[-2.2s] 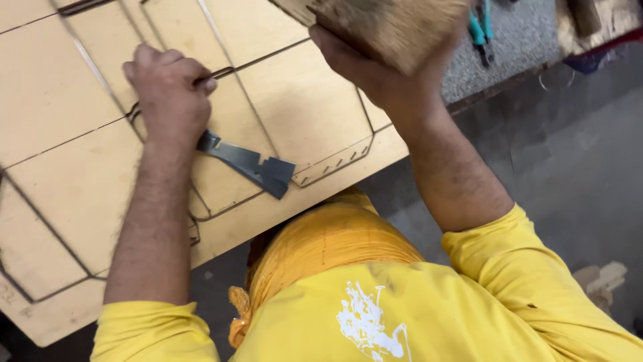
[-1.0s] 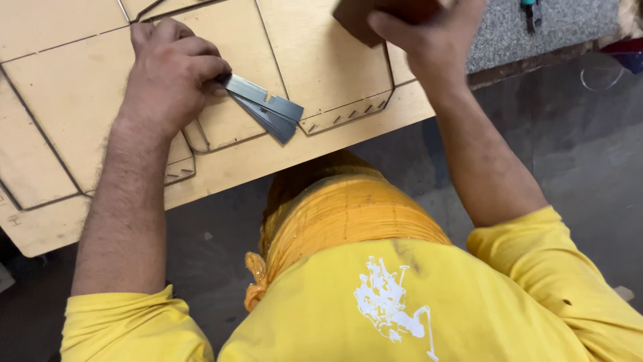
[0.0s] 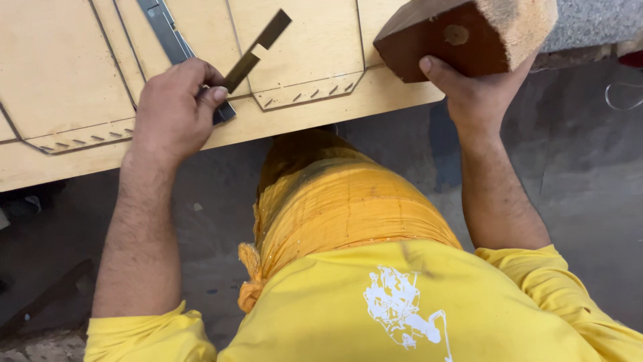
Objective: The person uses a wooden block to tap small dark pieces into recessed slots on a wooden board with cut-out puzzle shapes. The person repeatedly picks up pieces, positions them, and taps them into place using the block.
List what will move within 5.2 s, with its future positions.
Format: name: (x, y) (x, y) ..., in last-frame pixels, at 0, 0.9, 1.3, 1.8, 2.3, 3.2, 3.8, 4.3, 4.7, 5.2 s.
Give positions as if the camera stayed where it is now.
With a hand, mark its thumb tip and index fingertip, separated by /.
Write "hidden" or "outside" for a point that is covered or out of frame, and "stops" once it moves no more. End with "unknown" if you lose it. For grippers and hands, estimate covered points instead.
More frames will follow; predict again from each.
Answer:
wooden block: (467, 35) (447, 41) (457, 60) (426, 60) (380, 91) (373, 63) (354, 73) (338, 84) (291, 70) (253, 55)
slotted plywood die board: (191, 65) (191, 65) (191, 65) (191, 65) (191, 65) (155, 42) (164, 72) (143, 74) (127, 65) (119, 36)
notched steel strip: (249, 60) (312, 80) (311, 85) (306, 87) (291, 102) (256, 83) stops
left hand: (226, 86)/(219, 82) (254, 85)/(272, 74) (254, 97)/(275, 81) (259, 98)/(275, 88) (253, 110)/(272, 96) (204, 88)/(202, 75) (206, 102)/(223, 59) (189, 100)/(200, 63) (178, 92)/(183, 64) (184, 94)/(190, 68)
right hand: (429, 64)/(500, 20) (419, 61)/(473, 19) (413, 98)/(452, 55) (388, 102)/(474, 37) (353, 119)/(418, 63) (340, 100)/(423, 42) (336, 99)/(395, 43) (310, 108)/(371, 56) (269, 88)/(327, 35) (237, 92)/(283, 33)

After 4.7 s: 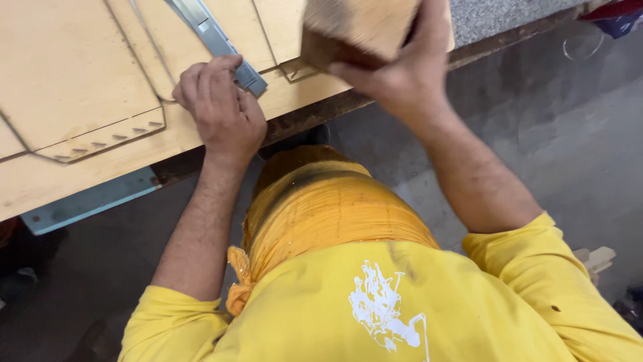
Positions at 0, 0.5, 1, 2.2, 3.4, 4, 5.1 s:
wooden block: (360, 32) (317, 29) (411, 2) (345, 27) (416, 0) outside outside
slotted plywood die board: (196, 70) (206, 34) stops
bunch of steel strips: (214, 38) (214, 38) (214, 38) (214, 38) (214, 38) (203, 1) hidden
left hand: (233, 91)/(237, 61) (239, 92)/(244, 64) (240, 93)/(247, 70) (240, 100)/(247, 70) (237, 94)/(243, 69) (235, 16)/(191, 11) (240, 27)/(236, 13)
right hand: (337, 57)/outside (302, 71)/outside (409, 18)/outside (331, 69)/outside (388, 42)/outside (382, 49)/outside (397, 33)/outside

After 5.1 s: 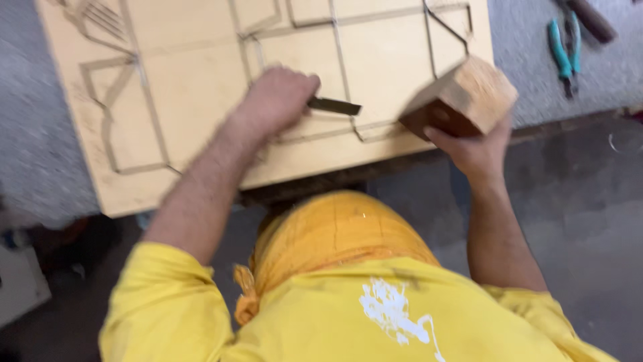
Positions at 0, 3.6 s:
wooden block: (460, 101) outside
notched steel strip: (330, 106) outside
left hand: (303, 103)/(303, 93) outside
right hand: (427, 128)/(468, 87) outside

